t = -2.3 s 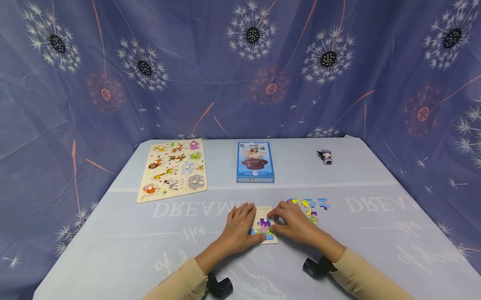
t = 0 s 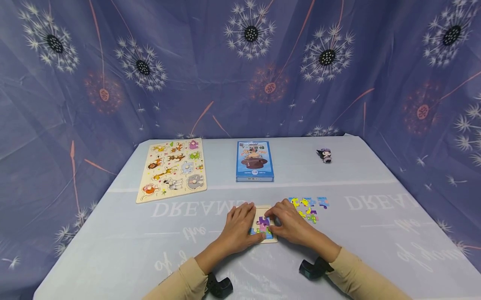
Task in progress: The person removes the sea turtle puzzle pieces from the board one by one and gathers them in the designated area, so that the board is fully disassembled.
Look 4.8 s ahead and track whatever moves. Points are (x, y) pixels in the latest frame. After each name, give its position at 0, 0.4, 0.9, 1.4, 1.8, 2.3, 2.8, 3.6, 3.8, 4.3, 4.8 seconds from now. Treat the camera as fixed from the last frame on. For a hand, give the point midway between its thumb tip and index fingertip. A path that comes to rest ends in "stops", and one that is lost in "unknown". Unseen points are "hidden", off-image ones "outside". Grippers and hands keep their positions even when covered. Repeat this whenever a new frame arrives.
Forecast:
purple and pink puzzle piece: (263, 222) (280, 215) (320, 213) (326, 215) stops
right hand: (268, 225) (286, 218) (326, 217) (333, 218) (333, 218) (333, 218) (307, 217) (254, 233) (250, 236) stops

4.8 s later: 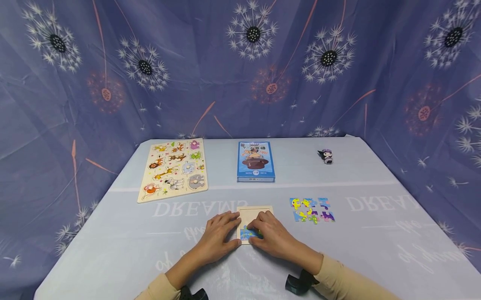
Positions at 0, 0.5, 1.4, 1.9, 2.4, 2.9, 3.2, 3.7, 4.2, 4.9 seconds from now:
blue corner puzzle piece: (247, 233) (246, 234) (246, 233) (244, 233) (243, 232) (253, 226) (279, 226) (302, 230) stops
right hand: (249, 238) (249, 239) (249, 238) (247, 238) (246, 237) (258, 230) (283, 231) (308, 234) (309, 236) (305, 237)

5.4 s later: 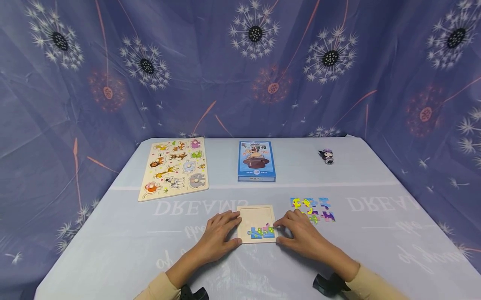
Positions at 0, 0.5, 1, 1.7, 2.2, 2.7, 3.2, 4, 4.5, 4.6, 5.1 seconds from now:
blue and green edge puzzle piece: (256, 233) (256, 233) (255, 232) (253, 231) (253, 232) (253, 232) (272, 223) (319, 231) stops
right hand: (276, 237) (260, 238) (259, 235) (257, 233) (256, 234) (257, 235) (277, 225) (325, 234) stops

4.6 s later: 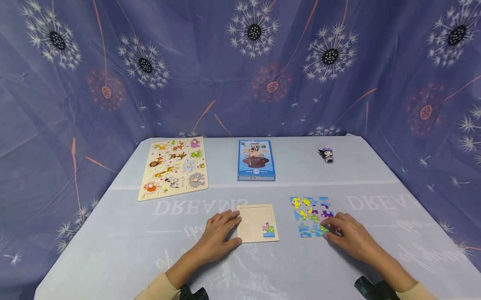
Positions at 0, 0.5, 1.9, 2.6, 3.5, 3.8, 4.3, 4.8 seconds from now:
pink, green and blue corner puzzle piece: (268, 231) (268, 231) (267, 228) (265, 228) (266, 228) (273, 226) (316, 221) (333, 225)
right hand: (326, 234) (324, 233) (269, 231) (267, 233) (268, 233) (277, 230) (318, 227) (339, 231)

